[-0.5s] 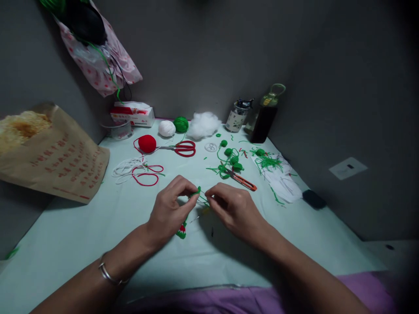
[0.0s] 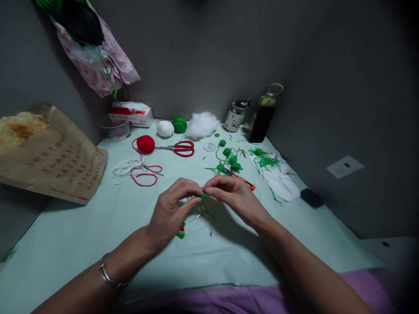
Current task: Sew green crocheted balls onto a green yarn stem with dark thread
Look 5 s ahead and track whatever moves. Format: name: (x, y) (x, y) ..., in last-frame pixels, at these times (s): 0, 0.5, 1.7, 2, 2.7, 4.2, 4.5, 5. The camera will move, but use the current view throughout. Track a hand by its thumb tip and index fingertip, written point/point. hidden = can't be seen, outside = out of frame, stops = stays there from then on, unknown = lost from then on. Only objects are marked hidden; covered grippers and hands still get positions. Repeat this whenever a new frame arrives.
red and green crocheted piece: (204, 194) (205, 200) (206, 186) (215, 179) (204, 191) (201, 189) (202, 190) (208, 201)
needle with dark thread: (204, 189) (265, 153) (214, 187) (221, 181) (207, 194) (209, 188) (210, 189) (213, 198)
left hand: (202, 197)/(205, 196) (207, 196)/(204, 196) (203, 189)/(201, 203) (181, 175)/(176, 193) (192, 198)/(205, 194) (200, 188)/(197, 189) (200, 189)/(199, 189) (207, 197)/(210, 201)
right hand: (206, 189)/(205, 192) (270, 148)/(277, 154) (213, 185)/(213, 190) (221, 180)/(222, 183) (204, 198)/(206, 202) (214, 187)/(212, 191) (215, 187)/(212, 192) (213, 196)/(213, 200)

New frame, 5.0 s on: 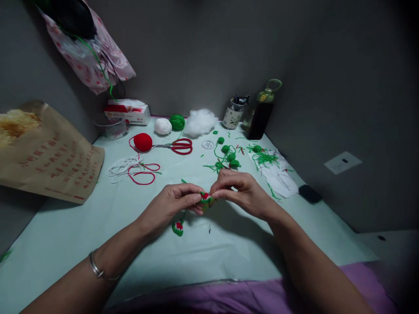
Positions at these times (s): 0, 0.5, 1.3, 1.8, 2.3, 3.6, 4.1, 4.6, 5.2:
red and green crocheted piece: (205, 198) (204, 195) (200, 188) (198, 197) (193, 184) (184, 172) (191, 176) (191, 176) (185, 174)
needle with dark thread: (210, 194) (209, 192) (201, 186) (197, 195) (300, 146) (197, 186) (194, 187) (189, 192) (182, 220)
left hand: (205, 194)/(208, 198) (203, 191)/(203, 195) (200, 188)/(197, 187) (199, 194)/(195, 194) (192, 182)/(189, 183) (185, 175)/(181, 174) (190, 179)/(186, 178) (191, 180)/(186, 179) (184, 176)/(179, 177)
right hand: (210, 193)/(210, 197) (219, 190)/(208, 194) (209, 189)/(200, 186) (210, 198)/(201, 201) (309, 147)/(304, 147) (196, 197)/(196, 200) (189, 192)/(189, 185) (185, 198)/(188, 195) (180, 226)/(184, 228)

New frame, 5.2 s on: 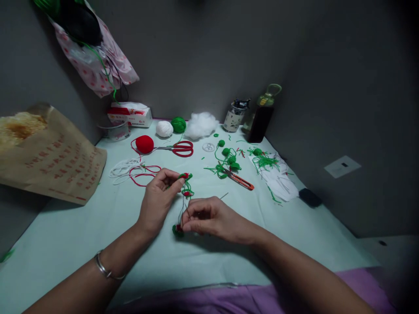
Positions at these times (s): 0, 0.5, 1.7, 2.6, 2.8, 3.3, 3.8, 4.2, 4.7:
red and green crocheted piece: (186, 176) (148, 156) (191, 180) (187, 177) (187, 176) (189, 180) (189, 186) stops
needle with dark thread: (183, 222) (317, 136) (205, 204) (197, 204) stops
orange thread snips: (240, 181) (240, 181) (240, 181) (233, 175) (235, 166) (205, 184) (201, 187) stops
left hand: (186, 179)/(180, 179) (150, 158)/(145, 158) (190, 180)/(188, 181) (187, 178)/(183, 180) (187, 178)/(183, 178) (191, 179)/(186, 183) (190, 179)/(189, 184) stops
right hand: (181, 228)/(185, 230) (299, 142)/(291, 141) (208, 196)/(208, 199) (239, 178)/(234, 177) (237, 167)/(231, 167) (206, 190)/(202, 180) (203, 190)/(201, 184) stops

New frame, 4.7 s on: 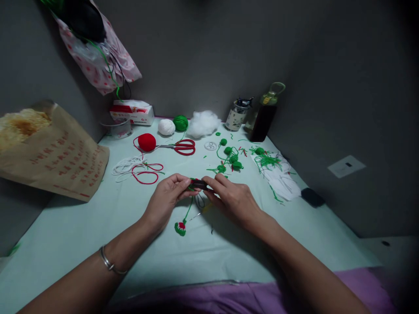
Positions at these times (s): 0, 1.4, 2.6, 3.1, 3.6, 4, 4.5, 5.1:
red and green crocheted piece: (194, 184) (190, 182) (197, 184) (188, 181) (180, 169) (166, 156) (152, 154) (147, 154)
needle with dark thread: (200, 203) (200, 203) (200, 203) (200, 203) (200, 203) (204, 201) (198, 199) (217, 189)
orange thread snips: (203, 185) (209, 182) (203, 190) (242, 157) (252, 169) stops
left hand: (193, 178)/(192, 183) (191, 176)/(187, 182) (195, 179)/(194, 185) (189, 175)/(188, 181) (178, 169)/(177, 172) (161, 161)/(161, 161) (149, 158)/(153, 153) (149, 155)/(147, 157)
right hand: (205, 190)/(203, 183) (209, 188)/(209, 182) (207, 193)/(205, 190) (240, 165)/(240, 158) (212, 198)/(205, 203) (212, 195)/(207, 200) (198, 198)/(198, 198) (215, 187)/(212, 189)

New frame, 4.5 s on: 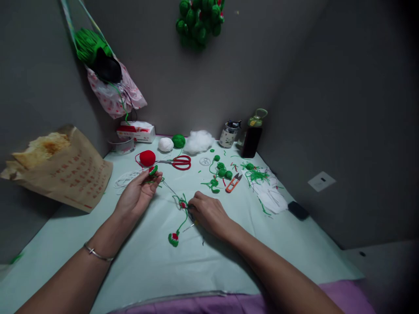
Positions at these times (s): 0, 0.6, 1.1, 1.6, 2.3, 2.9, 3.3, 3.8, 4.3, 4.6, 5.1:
red and green crocheted piece: (153, 171) (151, 171) (164, 187) stops
needle with dark thread: (190, 209) (204, 200) (231, 176) (228, 181) (249, 168) (286, 158) (278, 157) (230, 174) (198, 190) (193, 196) (198, 197)
left hand: (149, 172)/(153, 168) (149, 170)/(148, 172) (157, 173)/(154, 168) (184, 199)/(188, 196) (182, 193)/(182, 198) (177, 190)/(178, 184) (184, 193)/(184, 199) (202, 216)/(203, 224) (187, 191)/(185, 203) (185, 190)/(184, 193) (194, 205)/(196, 209)
right hand: (192, 210)/(192, 210) (206, 199)/(204, 201) (232, 176)/(231, 170) (229, 177)/(227, 179) (253, 163)/(249, 166) (276, 156)/(276, 158) (273, 159)/(273, 161) (226, 172)/(226, 177) (197, 194)/(196, 202) (192, 201)/(190, 205) (198, 197)/(195, 203)

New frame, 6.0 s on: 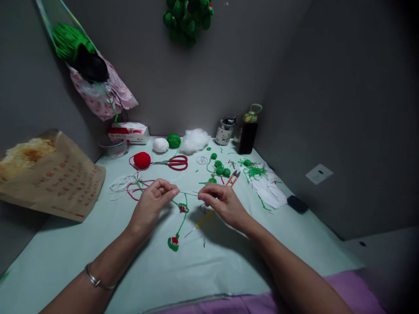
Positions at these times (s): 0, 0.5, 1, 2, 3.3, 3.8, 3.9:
needle with dark thread: (192, 194) (240, 169) (224, 175) (203, 198) (209, 178) (194, 200) (195, 197)
green crocheted ball: (227, 173) (227, 173) (223, 172) (181, 189) (199, 200) hidden hidden
left hand: (179, 189)/(170, 190) (188, 197)/(188, 197) (194, 207)/(195, 204) (177, 189)/(184, 183) (192, 219)/(192, 222) (187, 202)/(190, 203) (184, 199)/(188, 195)
right hand: (198, 196)/(199, 203) (242, 165)/(236, 160) (225, 171)/(223, 168) (201, 194)/(202, 185) (210, 181)/(211, 184) (193, 198)/(197, 202) (194, 196)/(197, 200)

